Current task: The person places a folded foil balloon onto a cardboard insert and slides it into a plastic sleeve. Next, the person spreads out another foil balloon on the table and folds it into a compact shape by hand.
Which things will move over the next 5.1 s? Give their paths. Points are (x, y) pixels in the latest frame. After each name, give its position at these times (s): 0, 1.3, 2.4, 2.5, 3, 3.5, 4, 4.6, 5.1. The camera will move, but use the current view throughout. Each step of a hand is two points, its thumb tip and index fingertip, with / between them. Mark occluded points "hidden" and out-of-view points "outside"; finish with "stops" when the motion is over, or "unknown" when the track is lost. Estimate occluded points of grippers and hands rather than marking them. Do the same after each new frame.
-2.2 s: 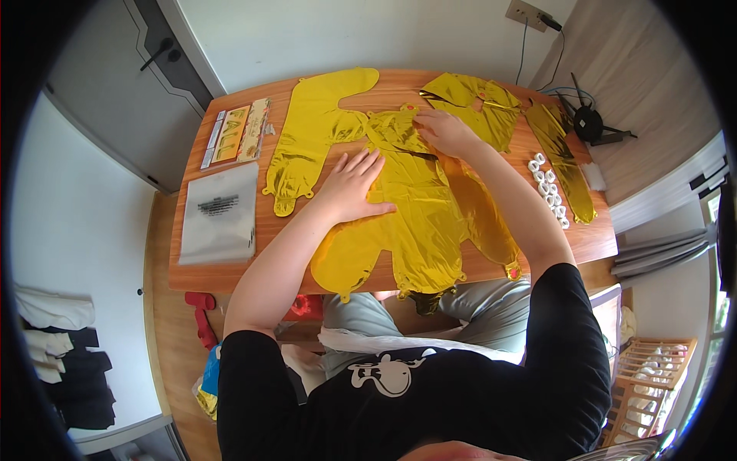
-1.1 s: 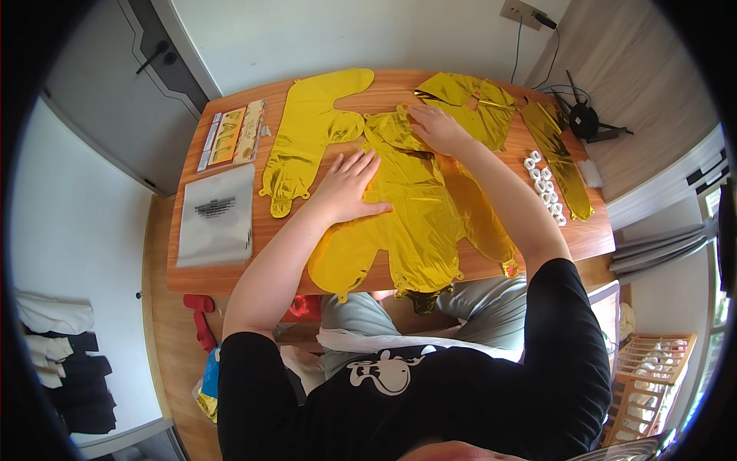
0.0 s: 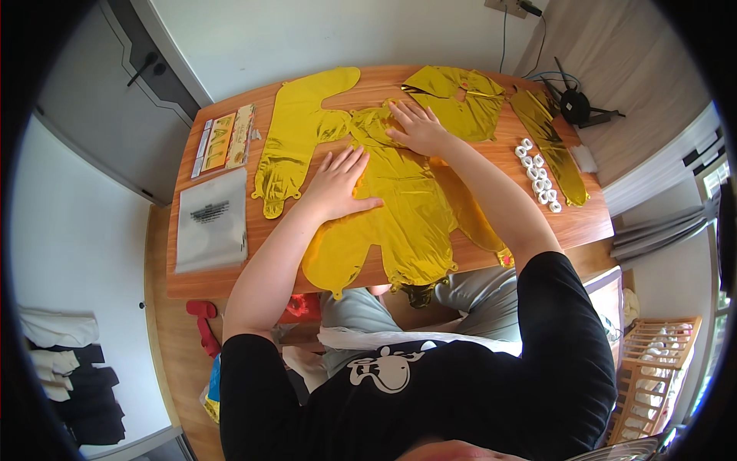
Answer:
large gold foil letter balloon: (403, 198) (406, 201) (395, 199) (395, 200) (392, 200) (392, 198) (389, 201) stops
right hand: (390, 129)/(393, 101) (482, 224)/(509, 194) (452, 238)/(456, 216) (429, 251)/(424, 229) (430, 259)/(418, 242) (432, 178)/(423, 157) (426, 179)/(420, 158) (409, 188)/(414, 153) (402, 200)/(410, 153)

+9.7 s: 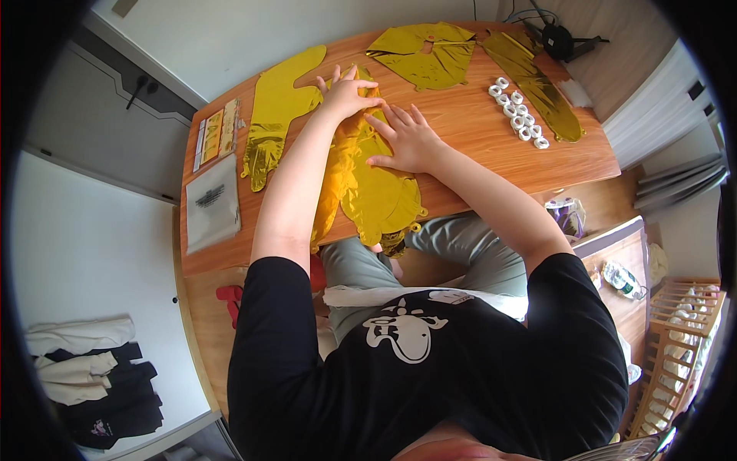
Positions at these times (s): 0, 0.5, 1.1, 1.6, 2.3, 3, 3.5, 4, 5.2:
left hand: (382, 101)/(375, 84) (399, 185)/(403, 174) (380, 200)/(388, 182) (349, 200)/(353, 187) (341, 190)/(355, 190) (384, 189)/(379, 156) (374, 195)/(369, 161) (374, 196)/(364, 154) (346, 162)/(358, 151)

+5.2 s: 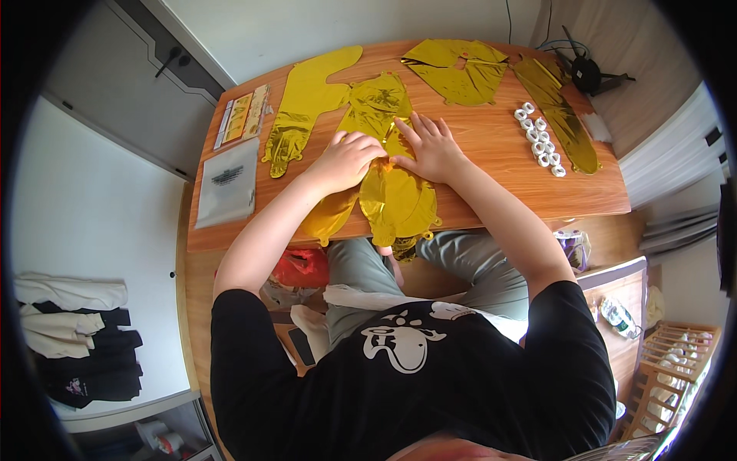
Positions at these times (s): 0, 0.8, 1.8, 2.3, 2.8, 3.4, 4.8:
left hand: (368, 163)/(381, 154) (368, 202)/(375, 205) (386, 207)/(391, 167) (384, 206)/(392, 155) (385, 209)/(389, 145) (382, 214)/(398, 146) (370, 204)/(361, 145)

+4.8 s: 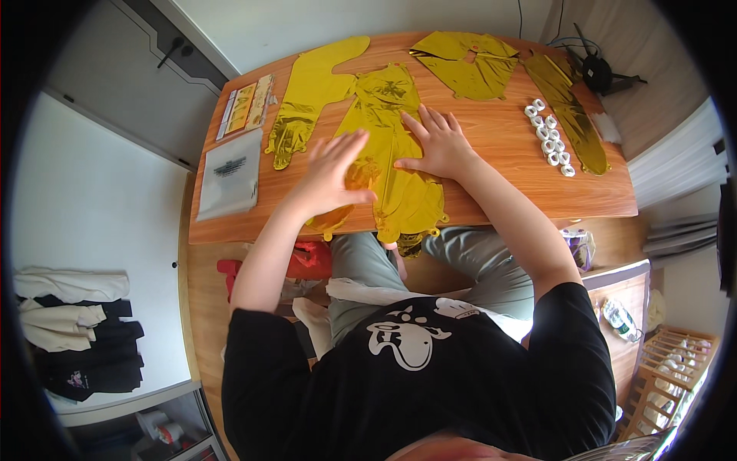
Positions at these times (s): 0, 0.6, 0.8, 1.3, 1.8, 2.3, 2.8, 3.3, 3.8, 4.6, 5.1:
large gold foil letter balloon: (382, 157) (385, 156) (385, 154) (405, 153) stops
left hand: (377, 197)/(369, 136) (328, 220)/(327, 242) (328, 211)/(325, 213) (421, 185)/(415, 180) (392, 153)/(388, 114) unknown
right hand: (397, 166)/(407, 111) (399, 167)/(410, 111) (399, 166)/(409, 110) (424, 150)/(409, 110) (421, 142)/(413, 108) (419, 148)/(418, 118) (426, 133)/(421, 114) (425, 136)/(421, 108) (395, 196)/(383, 186) (394, 204)/(378, 188) (426, 133)/(423, 127)

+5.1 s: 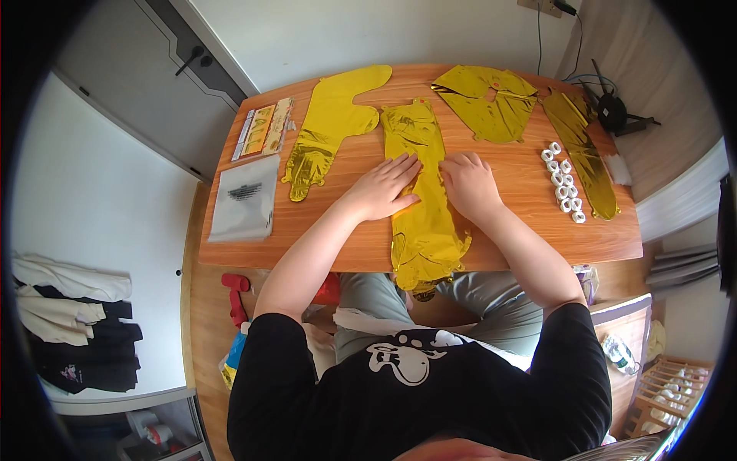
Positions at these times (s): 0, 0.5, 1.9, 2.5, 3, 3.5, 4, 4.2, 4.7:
left hand: (414, 198)/(416, 161) (415, 197)/(419, 161) (381, 135)/(384, 119) (389, 169)/(389, 143) (387, 169)/(390, 137) (398, 159)/(391, 126) (413, 193)/(421, 159) (412, 195)/(422, 159) (422, 201)/(421, 159)
right hand: (441, 175)/(438, 168) (442, 180)/(440, 172) (412, 237)/(395, 228) (411, 238)/(396, 227) (411, 241)/(394, 229) (410, 240)/(397, 228) (408, 243)/(397, 230) (401, 243)/(396, 228) (446, 173)/(446, 165)

